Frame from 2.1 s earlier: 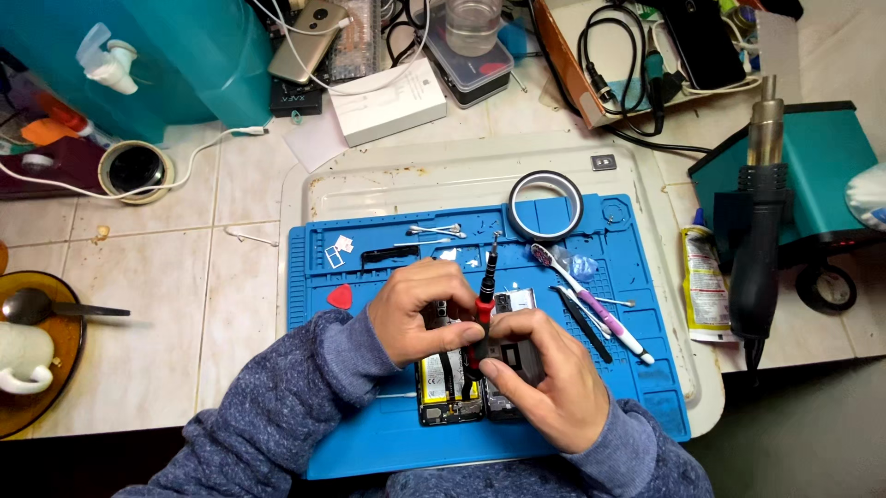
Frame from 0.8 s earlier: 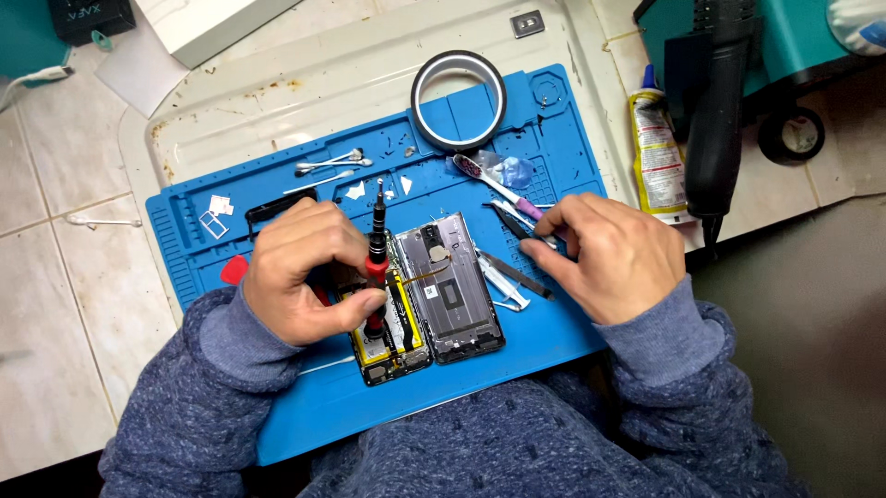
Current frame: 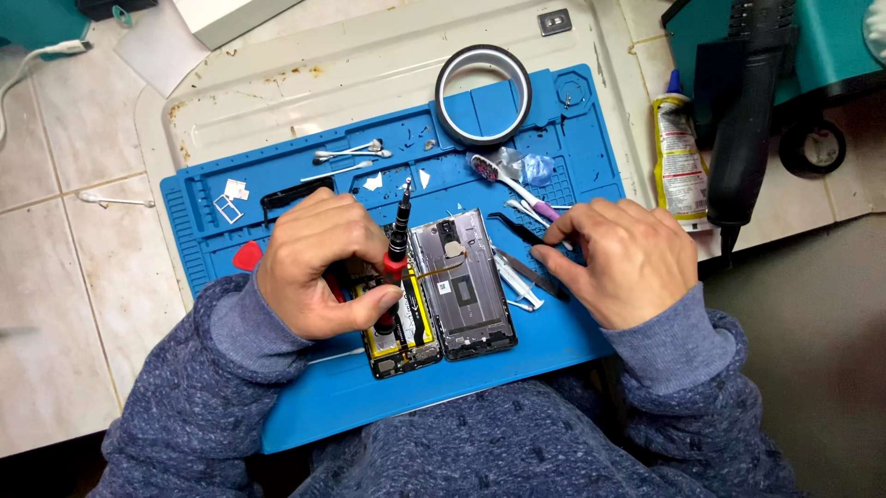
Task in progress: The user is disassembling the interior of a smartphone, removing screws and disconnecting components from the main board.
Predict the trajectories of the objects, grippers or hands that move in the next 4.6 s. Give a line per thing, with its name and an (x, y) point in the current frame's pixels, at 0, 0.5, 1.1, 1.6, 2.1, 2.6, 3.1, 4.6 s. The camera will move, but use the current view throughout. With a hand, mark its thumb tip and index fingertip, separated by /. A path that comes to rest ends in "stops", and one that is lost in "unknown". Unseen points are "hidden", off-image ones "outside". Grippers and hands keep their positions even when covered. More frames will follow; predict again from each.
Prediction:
red and black precision screwdriver: (395, 264) (398, 264) (403, 271) (409, 276) (407, 275) (407, 257) stops
black curved tweezers: (543, 245) (538, 248) (568, 228) (543, 245) (548, 240) (566, 234) (555, 232) (553, 236)
left hand: (401, 285)/(385, 271) (405, 285)/(386, 273) (414, 282)/(389, 274) (416, 284)/(388, 276) (413, 282)/(386, 277) (413, 258)/(377, 259) stops
right hand: (540, 250)/(562, 243) (532, 255)/(557, 246) (575, 244)/(582, 218) (542, 257)/(553, 232) (567, 245)/(547, 238) (529, 237)/(555, 205) (521, 230)/(542, 204) (526, 231)/(546, 213)

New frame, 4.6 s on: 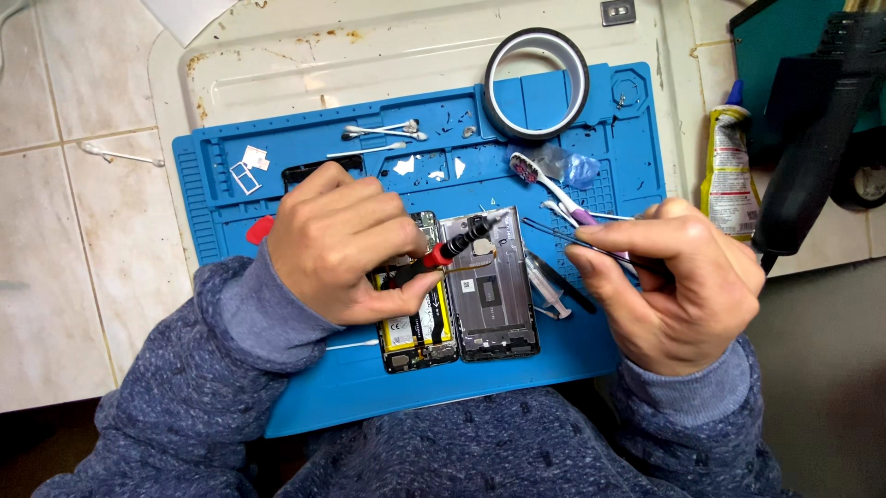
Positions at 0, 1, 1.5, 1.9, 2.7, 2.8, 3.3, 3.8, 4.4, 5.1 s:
red and black precision screwdriver: (439, 256) (290, 196) (309, 207) (319, 213) (321, 215) (319, 215) (319, 212) (310, 213) (319, 218) (319, 220)
black curved tweezers: (598, 250) (466, 273) (416, 275) (412, 275) (423, 267) (442, 262) (503, 244) (467, 261) (412, 279) (409, 281)
left hand: (441, 257)/(403, 254) (268, 233)/(278, 219) (292, 240)/(279, 206) (294, 237)/(292, 204) (295, 235)/(289, 205) (293, 235)/(287, 205) (288, 232)/(286, 202) (279, 234)/(278, 203) (291, 240)/(288, 209) (291, 240)/(289, 212)
right hand: (570, 243)/(594, 226) (460, 276)/(465, 266) (406, 283)/(414, 272) (397, 281)/(400, 268) (412, 276)/(415, 259) (428, 274)/(437, 255) (497, 248)/(510, 237) (452, 275)/(466, 253) (402, 291)/(420, 268) (393, 291)/(418, 273)

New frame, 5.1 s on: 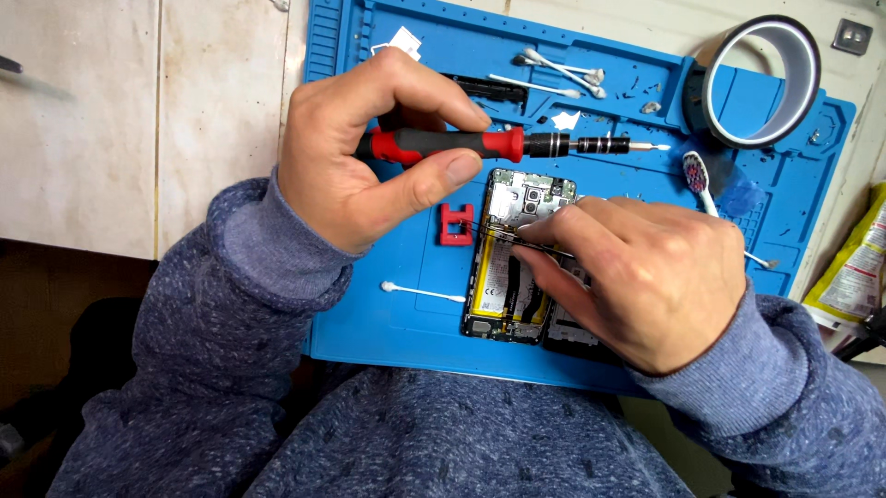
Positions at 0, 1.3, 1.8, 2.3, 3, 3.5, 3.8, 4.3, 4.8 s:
black curved tweezers: (537, 245) (537, 244) (541, 228) (536, 230) (526, 230) (530, 225) (529, 232) (528, 233) (534, 239)
right hand: (515, 249)/(550, 240) (517, 245)/(549, 238) (528, 234)/(548, 225) (528, 231)/(544, 225) (513, 225)/(553, 229) (521, 224)/(548, 222) (519, 237)/(539, 226) (522, 233)/(543, 223) (527, 238)/(541, 231)

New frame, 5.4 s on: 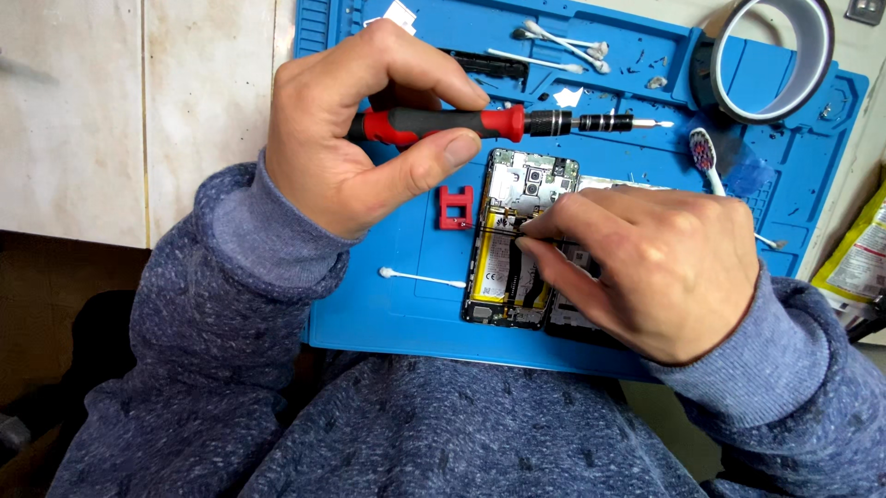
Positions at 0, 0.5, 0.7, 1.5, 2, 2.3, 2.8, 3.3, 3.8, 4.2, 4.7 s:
black curved tweezers: (537, 238) (543, 239) (550, 221) (525, 211) (531, 215) (527, 233) (524, 229) (524, 228) (531, 207) (536, 209) (530, 215)
right hand: (529, 238)/(556, 236) (530, 243)/(562, 237) (532, 228)/(553, 212) (518, 211)/(533, 205) (516, 220)/(537, 212) (518, 235)/(541, 222) (515, 232)/(544, 222) (514, 228)/(549, 221) (526, 205)/(553, 203) (527, 207)/(556, 203) (526, 211)/(543, 200)

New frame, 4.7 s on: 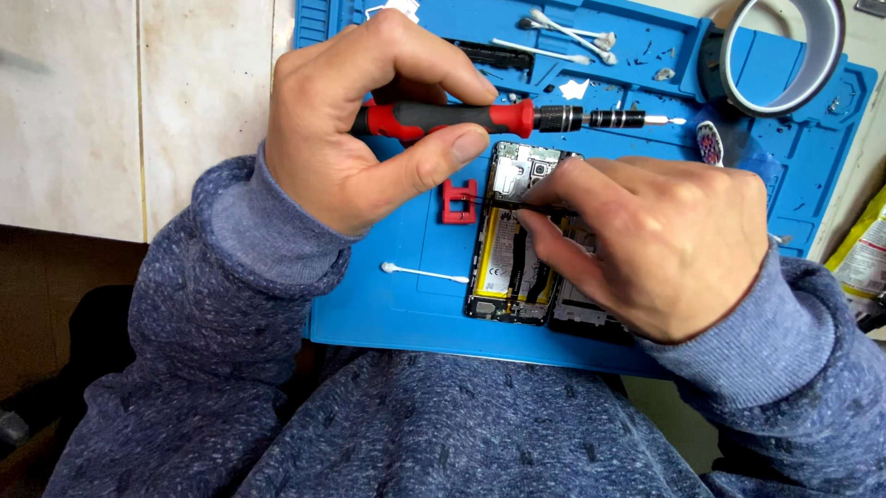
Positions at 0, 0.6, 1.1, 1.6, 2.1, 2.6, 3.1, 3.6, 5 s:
right hand: (531, 205)/(548, 193) (534, 205)/(553, 200) (530, 207)/(558, 206) (529, 202)/(548, 193) (528, 203)/(555, 195) (526, 203)/(549, 194) (529, 206)/(554, 197) (531, 206)/(569, 206) (523, 192)/(548, 186)

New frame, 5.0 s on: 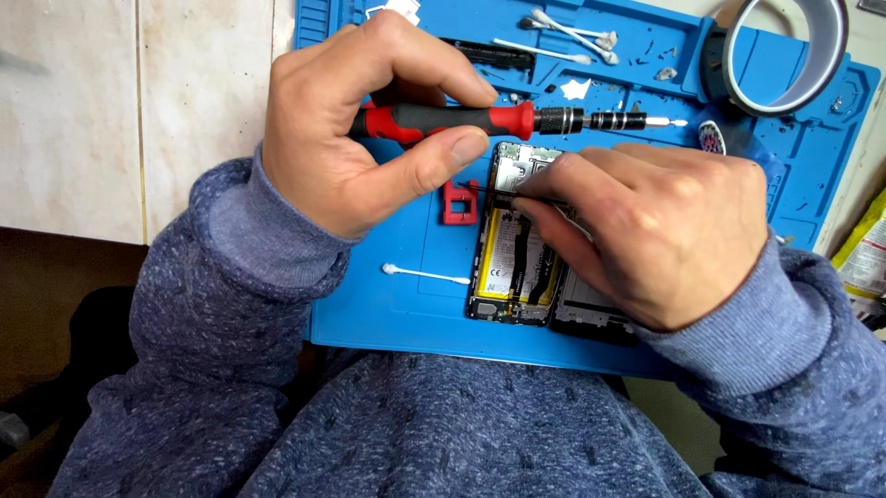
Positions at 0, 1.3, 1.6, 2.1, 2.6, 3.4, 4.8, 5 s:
black curved tweezers: (534, 198) (532, 213) (533, 213) (531, 219) (545, 204) (534, 204) (555, 197) (556, 192)
right hand: (524, 193)/(550, 188) (521, 211)/(556, 209) (531, 213)/(553, 210) (524, 221)/(548, 213) (532, 198)/(559, 198) (529, 203)/(553, 194) (544, 200)/(561, 182) (546, 198)/(563, 175)

